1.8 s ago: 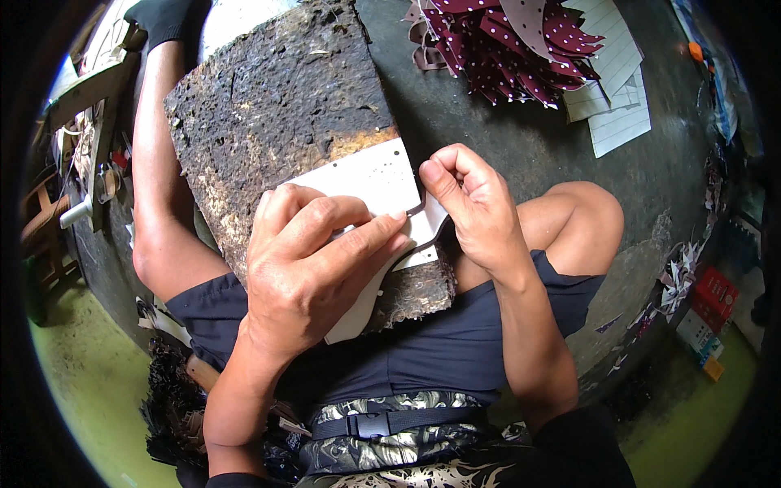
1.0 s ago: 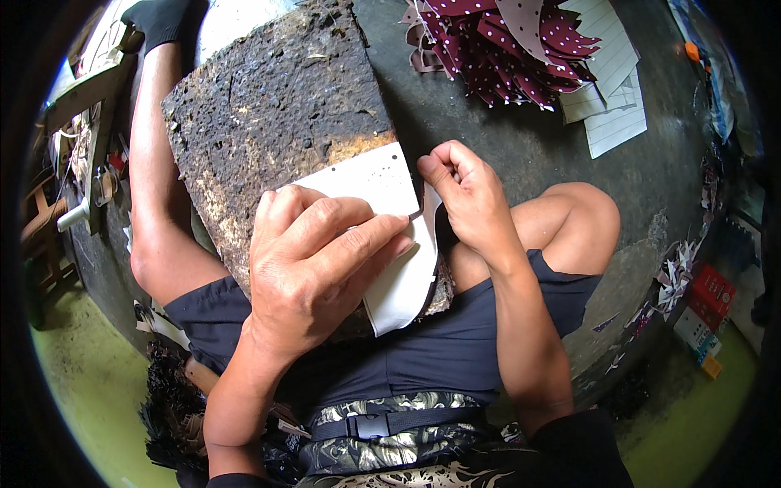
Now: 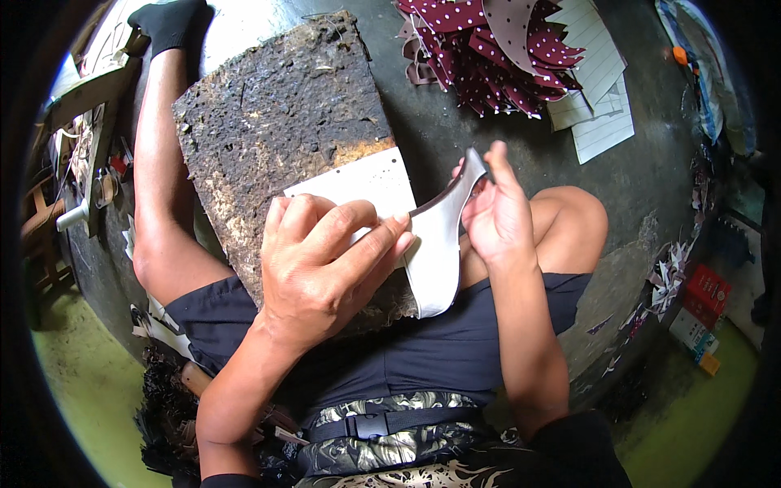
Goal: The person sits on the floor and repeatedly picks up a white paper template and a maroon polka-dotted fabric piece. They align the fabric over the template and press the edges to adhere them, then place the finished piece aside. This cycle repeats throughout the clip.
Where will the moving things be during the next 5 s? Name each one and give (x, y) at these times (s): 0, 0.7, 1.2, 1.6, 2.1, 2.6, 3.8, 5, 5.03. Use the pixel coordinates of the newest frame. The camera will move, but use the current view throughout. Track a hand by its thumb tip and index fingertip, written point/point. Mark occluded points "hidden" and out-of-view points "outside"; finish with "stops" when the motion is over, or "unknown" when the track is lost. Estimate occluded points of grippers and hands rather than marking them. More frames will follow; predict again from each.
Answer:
white-backed polka-dot fabric piece: (437, 238) (557, 131) outside (525, 5) stops
white-backed polka-dot fabric piece: hidden hidden hidden hidden (172, 262) (125, 324) (282, 263) stops
left hand: (395, 242)/(399, 222) (404, 227)/(419, 202) (408, 229)/(419, 202) (232, 265)/(217, 245) (158, 265)/(154, 269) (92, 317)/(94, 295) (393, 235)/(399, 206) (396, 244)/(407, 210) (396, 244)/(407, 210)
right hand: (498, 144)/(481, 149) (580, 116)/(634, 90) (467, 41)/(451, 12) (522, 96)/(518, 67) (489, 181)/(486, 161) (452, 243)/(457, 171) (415, 208)/(410, 192) (416, 187)/(408, 197) (416, 187)/(408, 196)

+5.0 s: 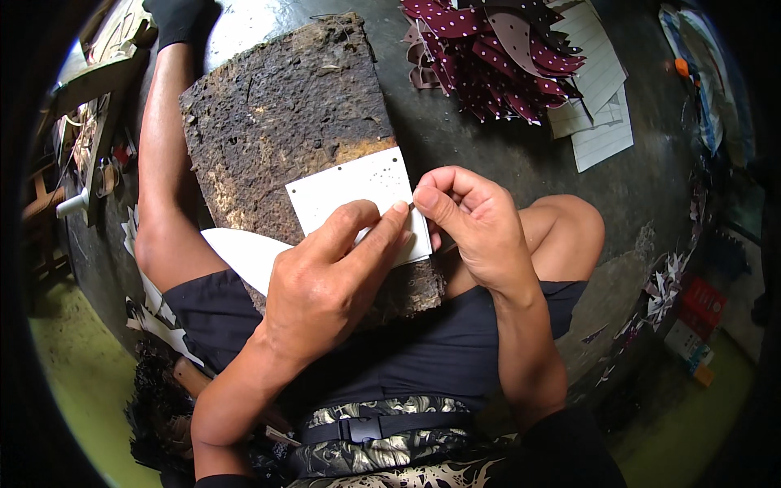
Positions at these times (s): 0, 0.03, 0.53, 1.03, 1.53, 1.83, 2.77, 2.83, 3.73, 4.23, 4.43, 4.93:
white-backed polka-dot fabric piece: (281, 256) (280, 256) (326, 250) (351, 249) (394, 250) (397, 252) (409, 259) (409, 259) (417, 250) (425, 247) stops
left hand: (394, 243)/(407, 210) (394, 243)/(406, 209) (385, 240)/(396, 211) (389, 241)/(395, 216) (390, 241)/(392, 223) (388, 242)/(391, 226) (385, 244)/(394, 227) (385, 243)/(395, 227) (390, 240)/(398, 221) (390, 242)/(402, 221) (390, 241)/(404, 218) (386, 243)/(397, 216)
right hand: (416, 188)/(407, 197) (416, 187)/(407, 197) (410, 183)/(406, 197) (417, 177)/(409, 192) (419, 170)/(413, 188) (420, 167)/(416, 182) (421, 154)/(423, 166) (422, 153)/(424, 165) (414, 201)/(483, 131) (420, 188)/(481, 123) (412, 201)/(477, 131) (418, 195)/(467, 137)

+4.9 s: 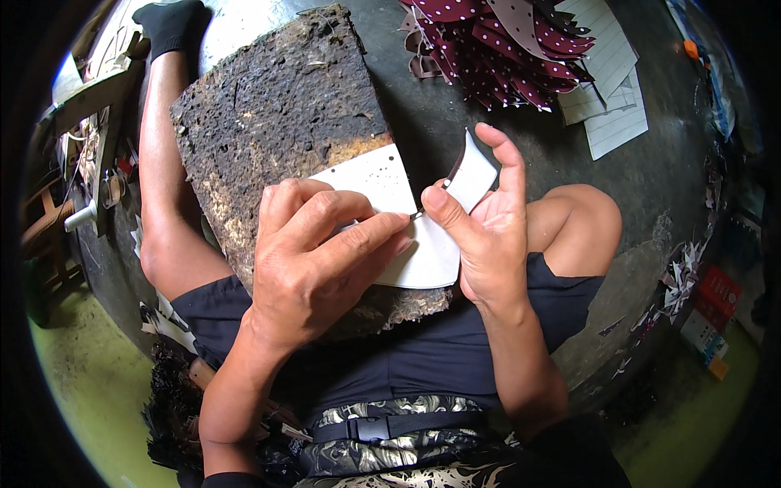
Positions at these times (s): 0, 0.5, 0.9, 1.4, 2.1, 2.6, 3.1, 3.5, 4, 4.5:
white-backed polka-dot fabric piece: (431, 248) (436, 247) (436, 241) (440, 238) (428, 242) (438, 237) (438, 239) (441, 237) (454, 221) (506, 277)
left hand: (389, 244)/(398, 217) (389, 242)/(398, 214) (389, 239)/(396, 212) (392, 235)/(397, 208) (395, 232)/(397, 207) (395, 228)/(393, 207) (397, 226)/(392, 208) (399, 230)/(397, 210) (405, 225)/(409, 194) (429, 314)/(427, 286)
right hand: (421, 193)/(472, 127) (421, 196)/(467, 131) (427, 191)/(465, 147) (434, 191)/(456, 161) (414, 195)/(417, 207) (416, 194)/(423, 205) (418, 196)/(416, 207) (422, 195)/(420, 206) (451, 175)/(453, 192) (565, 222)/(554, 199)

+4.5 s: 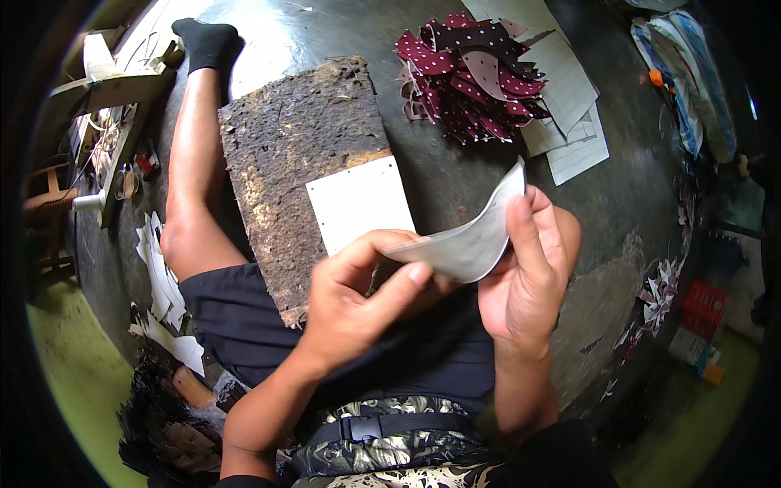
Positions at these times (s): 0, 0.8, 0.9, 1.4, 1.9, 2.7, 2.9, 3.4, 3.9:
white-backed polka-dot fabric piece: (473, 244) (415, 250) (414, 250) (416, 249) (415, 248) (416, 241) (416, 238) stops
left hand: (417, 273)/(415, 252) (394, 227)/(393, 207) (394, 230)/(394, 210) (392, 232)/(397, 211) (395, 230)/(397, 209) (388, 235)/(392, 216) stops
right hand: (513, 201)/(507, 192) (406, 208)/(402, 200) (408, 203)/(404, 198) (407, 194)/(404, 204) (412, 189)/(413, 201) (409, 187)/(410, 203) (411, 185)/(412, 201) (409, 187)/(410, 201) (412, 183)/(416, 198)

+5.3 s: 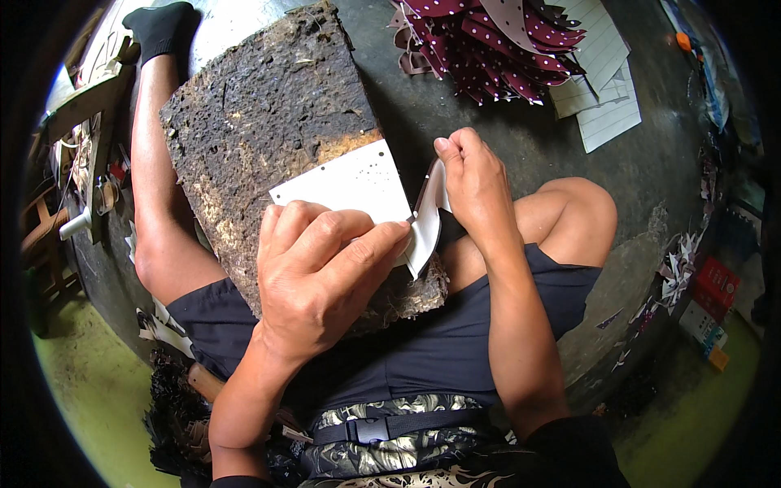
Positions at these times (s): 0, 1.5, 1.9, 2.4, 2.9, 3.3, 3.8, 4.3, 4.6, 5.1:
white-backed polka-dot fabric piece: (426, 228) (400, 310) (396, 304) (400, 292) (457, 229) outside (492, 3) stops
white-backed polka-dot fabric piece: hidden hidden hidden hidden hidden hidden (158, 277) (164, 262) (164, 267) (314, 291)
left hand: (386, 252)/(398, 227) (362, 229)/(425, 212) (352, 217)/(412, 201) (358, 213)/(430, 194) (410, 281)/(407, 198) (310, 311)/(317, 263) (137, 283)/(133, 277) (164, 259)/(159, 258) (155, 262)/(153, 265) (277, 306)/(273, 281)
right hand: (441, 138)/(453, 147) (444, 330)/(444, 306) (442, 333)/(441, 313) (442, 294)/(439, 254) (496, 190)/(490, 190) outside (528, 172)/(531, 152) (517, 176)/(516, 160) (514, 178)/(513, 165) (433, 255)/(431, 203)

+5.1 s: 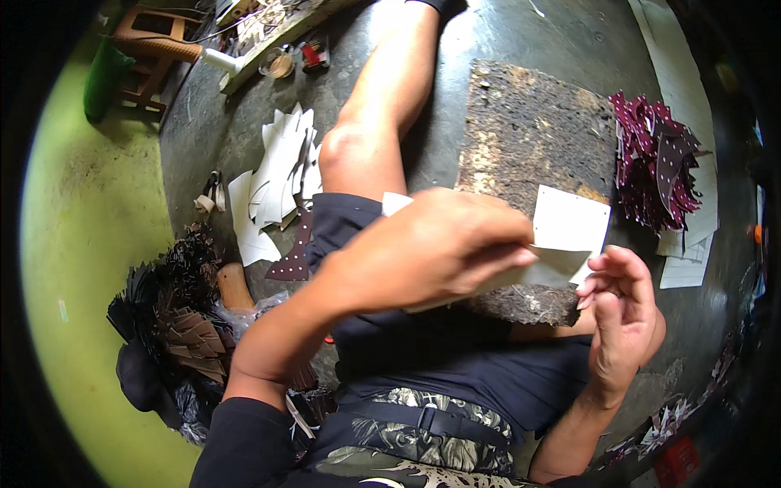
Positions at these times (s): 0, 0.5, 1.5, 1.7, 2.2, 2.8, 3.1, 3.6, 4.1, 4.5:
white-backed polka-dot fabric piece: (512, 268) (470, 231) (479, 231) (478, 231) (487, 231) (524, 256) (546, 274) (549, 284) (552, 286) (578, 280)
left hand: (514, 259)/(511, 241) (576, 263)/(591, 240) (566, 268)/(590, 243) (566, 268)/(588, 243) (562, 264)/(583, 245) (560, 267)/(582, 248) (561, 268)/(580, 251) stops
right hand: (598, 286)/(610, 256) (588, 253)/(589, 242) (592, 237)/(580, 242) (594, 234)/(580, 242) (594, 230)/(578, 240) (590, 225)/(574, 237) (589, 223)/(573, 234) (585, 217)/(575, 230) (586, 215)/(579, 228) (638, 246)/(624, 234)

